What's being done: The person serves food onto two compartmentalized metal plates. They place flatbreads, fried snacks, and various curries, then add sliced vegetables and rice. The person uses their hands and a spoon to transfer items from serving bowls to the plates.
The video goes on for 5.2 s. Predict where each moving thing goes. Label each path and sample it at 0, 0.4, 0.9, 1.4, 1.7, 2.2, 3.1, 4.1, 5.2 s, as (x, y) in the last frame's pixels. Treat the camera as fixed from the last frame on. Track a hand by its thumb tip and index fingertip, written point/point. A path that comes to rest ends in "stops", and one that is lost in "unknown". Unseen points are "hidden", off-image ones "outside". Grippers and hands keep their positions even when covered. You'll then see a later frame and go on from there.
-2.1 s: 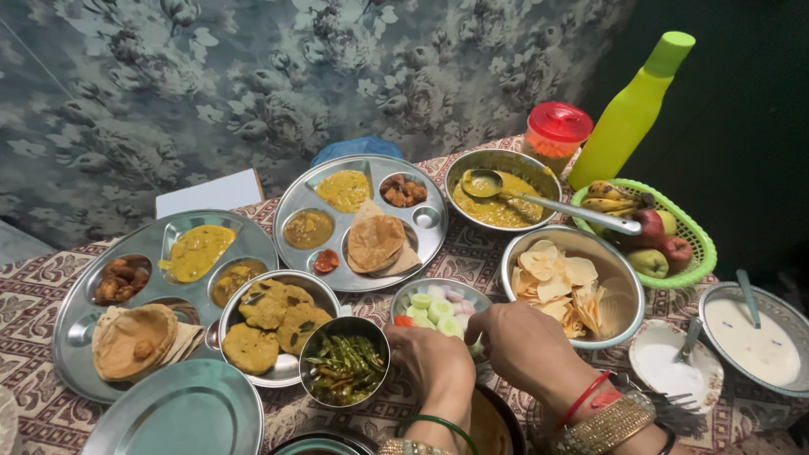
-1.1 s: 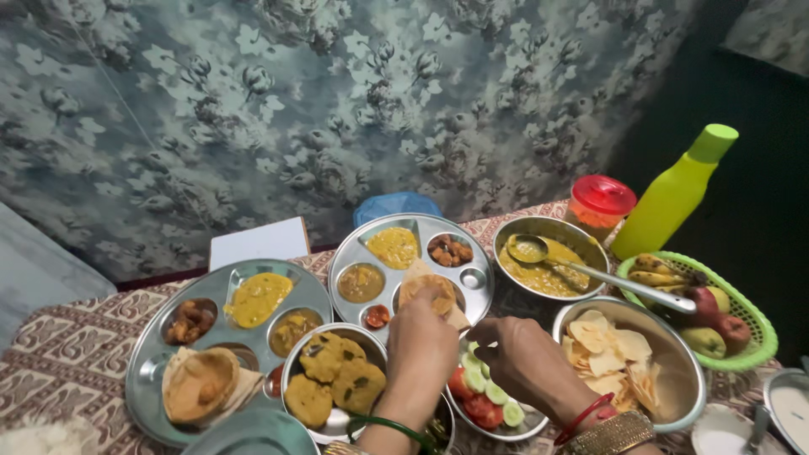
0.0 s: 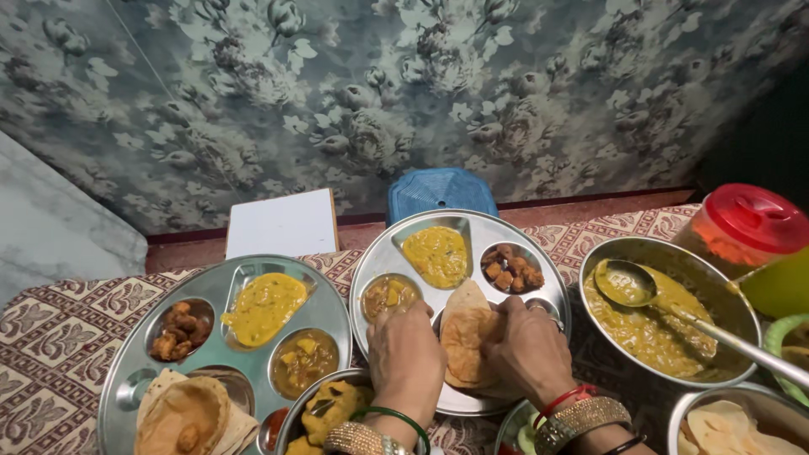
stack of flatbreads topped with a puri: (469, 336) (472, 341) (499, 314) (482, 323) (475, 337) (480, 340) (471, 350) stops
left hand: (428, 330)/(430, 308) (440, 333)/(435, 293) (493, 323)/(470, 319) (475, 325)/(442, 298) (457, 335)/(434, 309) (444, 326)/(430, 292) (445, 358)/(445, 341) outside/(547, 431) outside
right hand: (486, 344)/(505, 310) (491, 339)/(503, 316) (531, 310)/(518, 279) (492, 319)/(487, 312) (492, 342)/(490, 311) (490, 353)/(508, 314) (480, 355)/(489, 350) outside outside

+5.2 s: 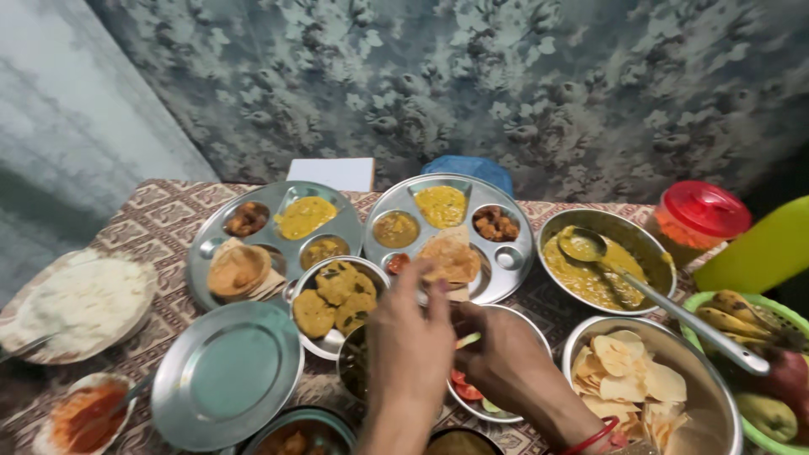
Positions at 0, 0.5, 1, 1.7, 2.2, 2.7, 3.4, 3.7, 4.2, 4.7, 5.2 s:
small steel bowl of green chilies: (355, 364) (385, 350) (295, 344) (335, 360) (408, 372) (420, 378) (297, 342) hidden hidden hidden hidden
white ceramic mug: hidden hidden (373, 361) (422, 343) (478, 326) (468, 324) (233, 214) (91, 167) (65, 157) (43, 174) outside
left hand: (439, 288)/(427, 272) (424, 411)/(355, 293) (336, 368)/(253, 297) (368, 394)/(307, 314) (412, 403)/(381, 339) (406, 371)/(398, 325) (245, 264)/(192, 176) (101, 231)/(66, 144) (33, 192)/(43, 152) (30, 229)/(32, 198) (3, 332)/outside
right hand: (451, 353)/(443, 318) (417, 369)/(416, 341) (341, 399)/(391, 312) (383, 383)/(441, 306) (434, 357)/(510, 292) (419, 349)/(496, 281) (199, 256)/(239, 168) (57, 207)/(100, 129) (33, 187)/(69, 126) (8, 207)/(47, 138) outside

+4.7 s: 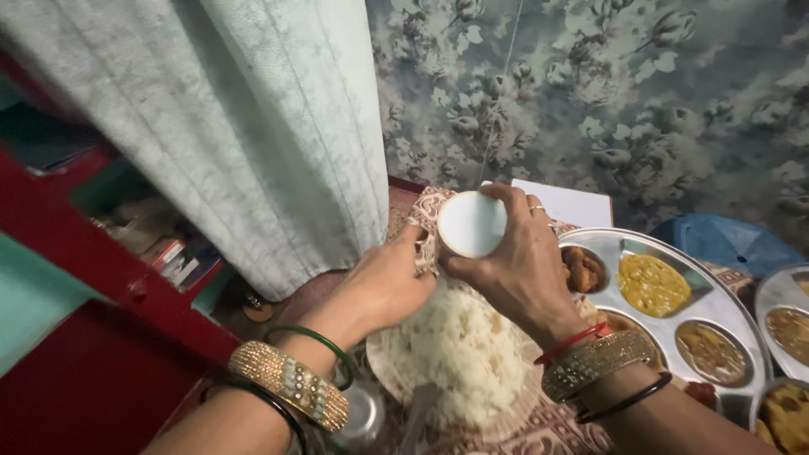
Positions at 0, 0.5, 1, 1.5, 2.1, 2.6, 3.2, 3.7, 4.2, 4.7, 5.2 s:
white ceramic mug: (471, 225) (436, 318) (383, 304) (396, 283) (516, 257) (607, 277) (442, 269) (342, 348) (351, 384) (378, 408) (378, 408)
steel tumbler: (355, 416) (355, 416) (331, 351) (343, 346) (367, 246) (490, 225) (483, 227) stops
left hand: (429, 278)/(411, 232) (376, 385)/(319, 298) (344, 359)/(329, 318) (357, 351)/(338, 312) (381, 251)/(362, 230) (506, 249)/(476, 195) (414, 214)/(424, 251) (334, 303)/(360, 336) (345, 353)/(359, 366) (334, 331)/(328, 325) (488, 281)/(487, 261)
right hand: (444, 259)/(492, 187) (405, 359)/(458, 258) (351, 347)/(409, 253) (360, 323)/(428, 242) (462, 283)/(548, 223) (550, 297)/(646, 251) (408, 309)/(470, 229) (327, 399)/(340, 311) (357, 428)/(337, 349) (385, 408)/(363, 331) (598, 324)/(592, 292)

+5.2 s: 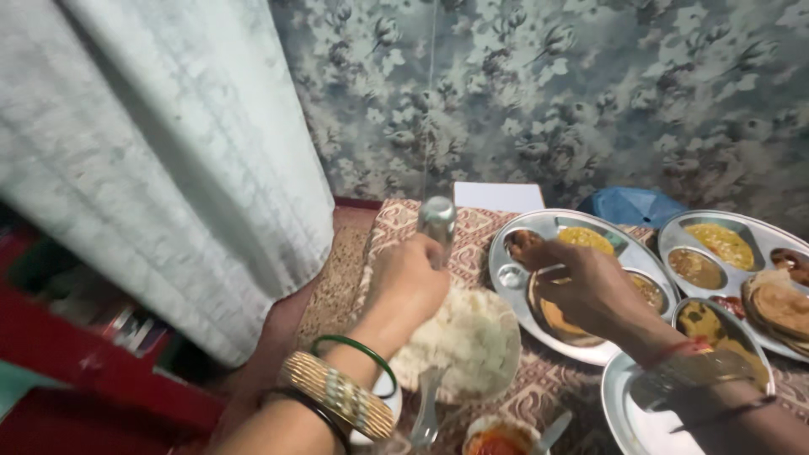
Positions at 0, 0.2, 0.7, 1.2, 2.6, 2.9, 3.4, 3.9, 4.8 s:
stack of flatbreads topped with a sunken puri: (564, 316) (564, 316) (564, 316) (559, 318) (483, 253) (485, 258) (490, 275) (493, 269) (484, 262)
left hand: (440, 266)/(436, 250) (475, 263)/(477, 251) (513, 296)/(504, 298) (523, 305)/(493, 286) (478, 267)/(438, 245) (479, 268)/(439, 249) (486, 280)/(454, 274) (485, 277)/(461, 279) (390, 295)/(379, 279)
right hand: (536, 284)/(528, 259) (579, 276)/(574, 257) (551, 308)/(559, 295) (544, 334)/(548, 319) (499, 263)/(491, 252) (505, 265)/(496, 257) (510, 269)/(506, 254) (525, 257)/(505, 242) (431, 322)/(433, 308)

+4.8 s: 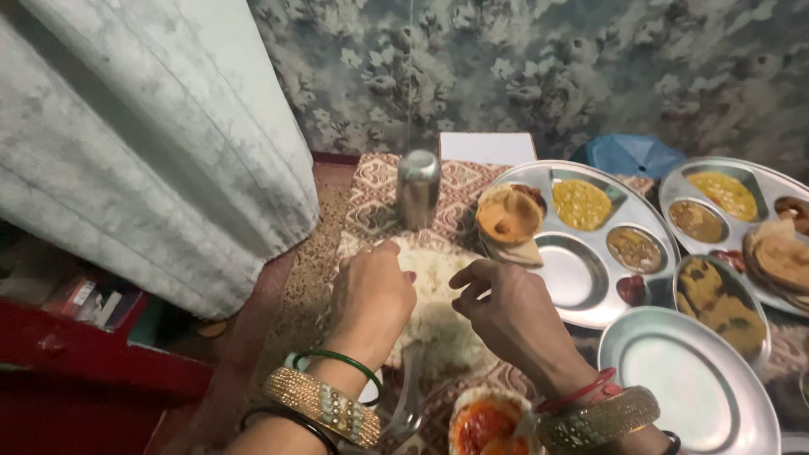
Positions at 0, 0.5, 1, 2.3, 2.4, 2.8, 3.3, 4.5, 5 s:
steel rice serving spoon: (410, 385) (418, 362) (427, 358) (446, 314) (447, 316) (459, 293) (492, 306) (467, 316) (466, 314)
left hand: (410, 273)/(395, 255) (399, 313)/(396, 286) (392, 316)/(401, 301) (435, 336)/(417, 280) (445, 328)/(414, 278) (401, 320)/(398, 269) (399, 311)/(398, 273) (408, 325)/(401, 281) (379, 311)/(382, 301)
right hand: (458, 300)/(458, 284) (389, 381)/(424, 347) (432, 364)/(444, 343) (463, 292)/(478, 326) (467, 288)/(483, 326) (492, 295)/(499, 317) (514, 333)/(510, 317) (476, 345)/(470, 326) (480, 342)/(474, 322)

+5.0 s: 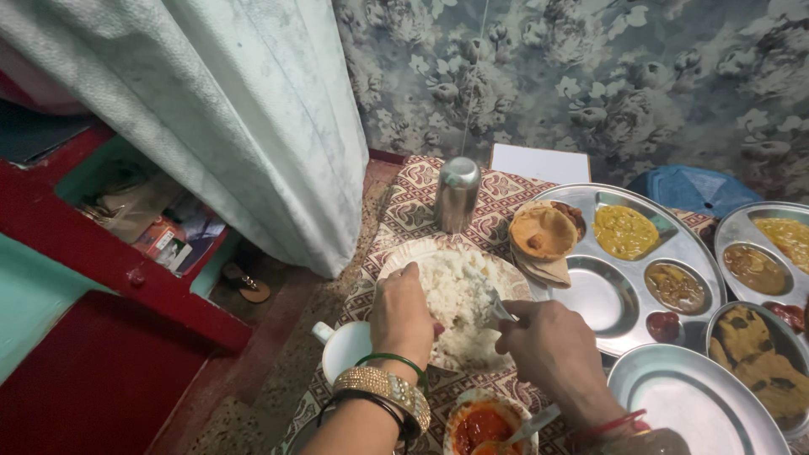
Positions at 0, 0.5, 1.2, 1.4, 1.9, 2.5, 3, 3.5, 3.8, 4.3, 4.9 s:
steel rice serving spoon: (497, 306) (495, 311) (532, 315) (577, 306) (657, 315) (651, 313) (666, 280) (637, 284) (646, 270) (500, 294) (505, 336)
scoop of white rice: hidden (459, 294) (496, 285) (548, 277) (633, 294) (632, 293) (614, 295) stops
left hand: (413, 293)/(416, 284) (435, 315)/(425, 266) (475, 314)/(464, 254) (522, 288)/(524, 256) (598, 298)/(597, 278) (603, 311)/(609, 291) (598, 286)/(605, 281) (577, 283)/(582, 283) (555, 263)/(561, 255) (448, 264)/(457, 248) (481, 255)/(478, 247)
right hand: (508, 335)/(503, 316) (502, 328)/(502, 324) (549, 320)/(543, 321) (601, 314)/(590, 312) (666, 332)/(665, 322) (664, 327)/(663, 337) (701, 313)/(694, 304) (668, 316)/(666, 306) (690, 298)/(694, 301) (545, 315)/(543, 320) (527, 307)/(530, 303)

